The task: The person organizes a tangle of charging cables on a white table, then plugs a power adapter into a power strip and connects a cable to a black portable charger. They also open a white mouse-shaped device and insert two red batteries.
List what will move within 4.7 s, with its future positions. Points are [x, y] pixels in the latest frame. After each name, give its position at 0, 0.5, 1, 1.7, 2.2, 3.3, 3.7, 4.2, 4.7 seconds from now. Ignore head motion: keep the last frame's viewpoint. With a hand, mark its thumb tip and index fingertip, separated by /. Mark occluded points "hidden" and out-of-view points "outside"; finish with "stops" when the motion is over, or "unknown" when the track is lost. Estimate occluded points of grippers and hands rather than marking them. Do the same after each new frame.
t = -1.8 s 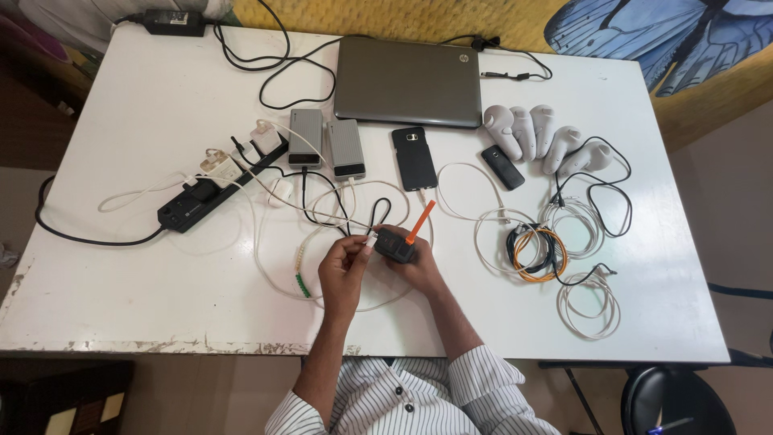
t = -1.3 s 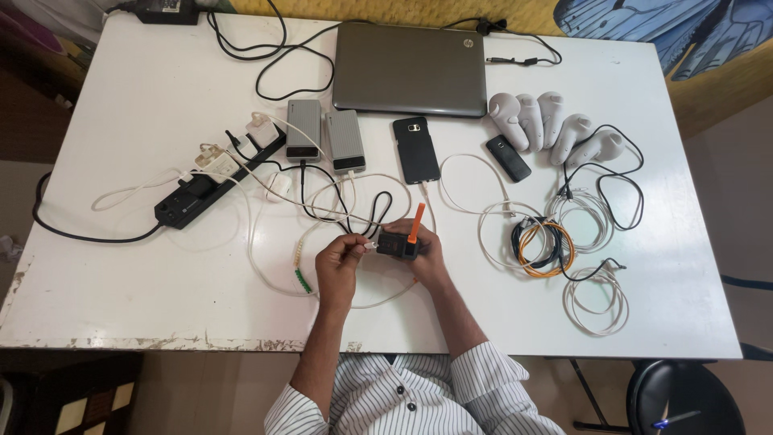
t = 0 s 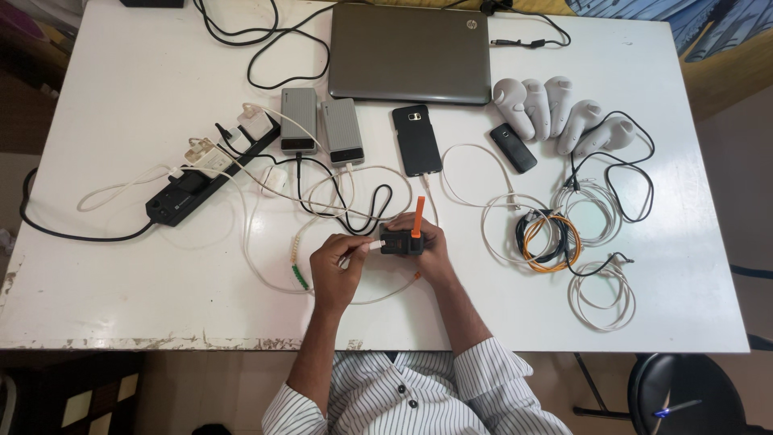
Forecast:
black power bank with orange strap: [401, 242] [401, 241] [406, 241] [404, 238] [393, 232] [404, 228] [406, 230] [406, 224] [409, 221]
left hand: [364, 246]/[369, 240] [378, 251]/[377, 241] [393, 249]/[391, 242] [385, 241]/[381, 244] [361, 237]/[358, 235] [374, 238]/[371, 227] [376, 240]/[373, 227] [393, 246]/[385, 245] [416, 255]/[409, 247]
right hand: [392, 249]/[391, 230] [392, 252]/[394, 230] [392, 246]/[396, 229] [393, 246]/[395, 225] [394, 238]/[403, 218] [402, 245]/[420, 216] [405, 246]/[422, 217] [412, 234]/[417, 202] [423, 245]/[410, 196]

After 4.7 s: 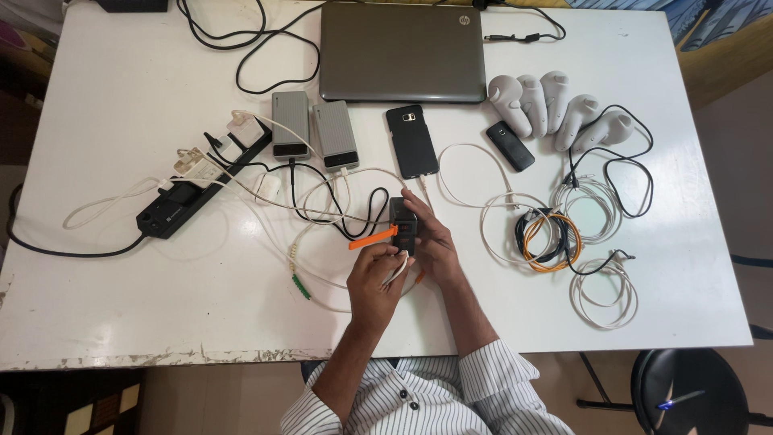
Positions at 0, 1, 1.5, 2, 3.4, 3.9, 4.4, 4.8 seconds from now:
black power bank with orange strap: [403, 226] [400, 221] [400, 220] [401, 219] [398, 217] [393, 218] [393, 218] [390, 211]
white charging cable: [329, 217] [330, 272] [331, 271] [332, 273] [326, 277] [364, 281] [363, 281] [365, 270]
left hand: [412, 262]/[404, 254] [412, 253]/[405, 247] [410, 253]/[403, 246] [411, 247]/[404, 244] [387, 259]/[386, 242] [343, 241]/[352, 224] [319, 234]/[342, 214] [315, 222]/[336, 204]
right hand: [418, 250]/[404, 200] [395, 251]/[400, 198] [396, 250]/[400, 196] [394, 246]/[403, 193] [395, 246]/[399, 192] [388, 248]/[396, 192] [385, 245]/[394, 192] [381, 241]/[388, 187]

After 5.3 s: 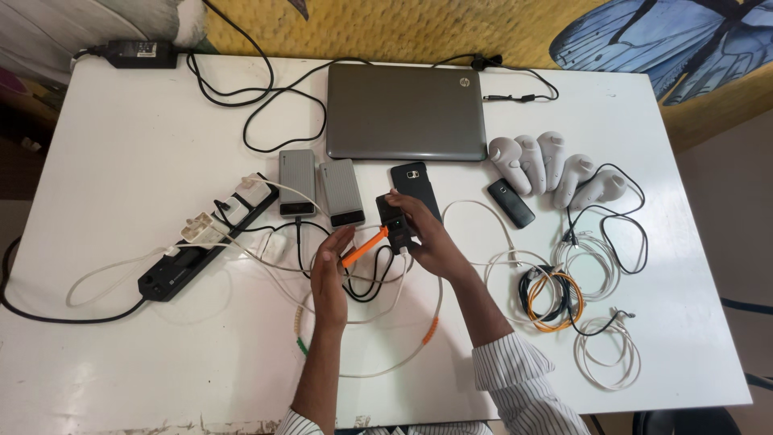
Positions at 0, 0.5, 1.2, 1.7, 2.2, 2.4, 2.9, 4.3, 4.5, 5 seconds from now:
black power bank with orange strap: [395, 220] [385, 195] [379, 191] [373, 188] stops
white charging cable: [372, 318] [371, 297] [372, 303] [367, 301] [370, 308] stops
left hand: [326, 251]/[343, 229] [329, 225]/[344, 206] [318, 234]/[332, 214] [321, 238]/[333, 217] [323, 249]/[335, 226] [326, 261]/[339, 238] [340, 290]/[351, 264] [482, 313]/[489, 289] [505, 312]/[511, 291] [526, 310]/[532, 292]
right hand: [397, 244]/[391, 201] [385, 212]/[385, 171] [385, 217]/[374, 184] [383, 213]/[376, 191] [398, 228]/[399, 205] [404, 242]/[407, 220] [423, 271]/[422, 254] [553, 334]/[548, 313] [558, 335]/[563, 316] [584, 337]/[598, 324]

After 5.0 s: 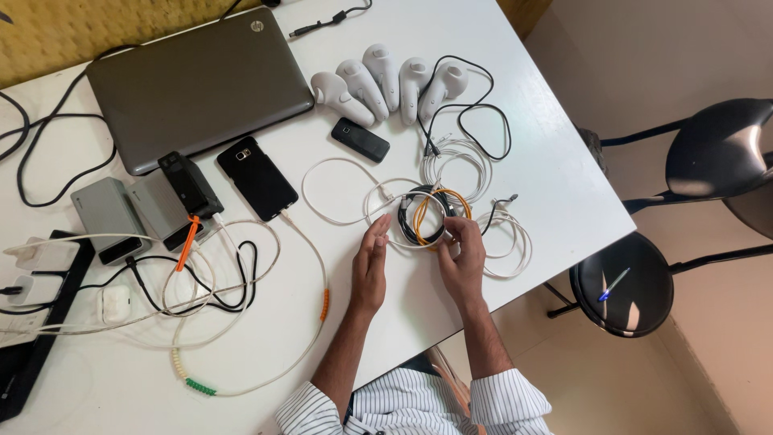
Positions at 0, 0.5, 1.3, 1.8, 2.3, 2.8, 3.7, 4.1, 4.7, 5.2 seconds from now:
coiled black cable: [424, 215] [424, 213] [409, 216] stops
thin black USB cable: [482, 105] [482, 105] [482, 105] [482, 105] [482, 104] [467, 99] [411, 116] [404, 120] [406, 113] [413, 115]
left hand: [377, 237]/[384, 215] [374, 235]/[383, 213] [367, 233]/[377, 212] [371, 193]/[382, 174] [379, 171]/[389, 157] [359, 185]/[374, 167] [316, 217]/[336, 193] [334, 209]/[347, 194] [354, 204]/[341, 187] [358, 195]/[362, 181]
right hand: [442, 237]/[447, 220] [402, 236]/[414, 220] [429, 224]/[429, 218] [431, 175]/[436, 163] [433, 145]/[442, 139] [457, 159]/[464, 171] [375, 227]/[387, 234] [363, 240]/[373, 238] [458, 130]/[465, 125] [492, 96]/[482, 102]

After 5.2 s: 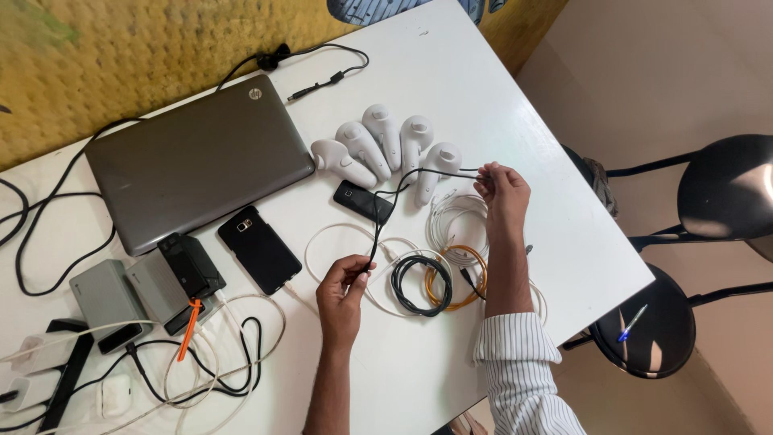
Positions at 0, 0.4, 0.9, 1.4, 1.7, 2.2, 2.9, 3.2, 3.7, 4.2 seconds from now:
thin black USB cable: [417, 173] [419, 185] [416, 199] [404, 209] [387, 233] [325, 308] [295, 327] [299, 327] [309, 324] [313, 319]
left hand: [364, 274]/[368, 259] [373, 268]/[379, 258] [382, 283]/[394, 275] [373, 288]/[384, 285] [351, 295]/[352, 285] [284, 366]/[274, 353] [237, 425]/[228, 415] [225, 426]/[220, 417] [190, 434]/[198, 425] [192, 424]/[201, 414]
right hand: [496, 162]/[486, 167] [478, 162]/[472, 137] [451, 145]/[433, 130] [447, 168]/[431, 158] [430, 213]/[413, 201] [341, 312]/[322, 308] outside outside [258, 374]/[255, 364] [249, 367]/[254, 362]

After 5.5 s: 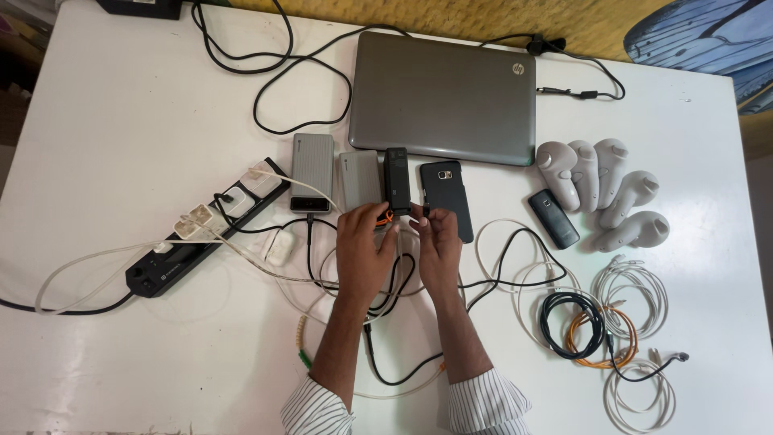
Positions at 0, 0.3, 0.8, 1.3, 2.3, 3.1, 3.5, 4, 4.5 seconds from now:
black power bank with orange strap: [396, 180] [396, 180] [402, 180] [405, 201] [412, 216] [412, 214] [414, 212] stops
white charging cable: [395, 284] [395, 284] [395, 284] [404, 301] [405, 311] [405, 311] [407, 306] [432, 310] [432, 309]
thin black USB cable: [501, 266] [504, 264] [505, 265] [511, 265] [514, 267] [520, 272] [519, 270] [531, 263] [527, 260]
left hand: [397, 227]/[385, 206] [398, 216]/[386, 208] [399, 219]/[391, 212] [401, 212]/[388, 212] [409, 219]/[401, 215] [411, 218]/[404, 214] [415, 219]/[407, 216] [430, 233]/[413, 232] [433, 232]/[416, 234]
right hand: [424, 218]/[425, 217] [427, 216]/[427, 214] [434, 213]/[434, 211] [437, 225]/[438, 218] [434, 238]/[434, 233] [441, 250]/[437, 234] [434, 249]/[432, 236] [455, 249]/[462, 247] [448, 257]/[455, 259]

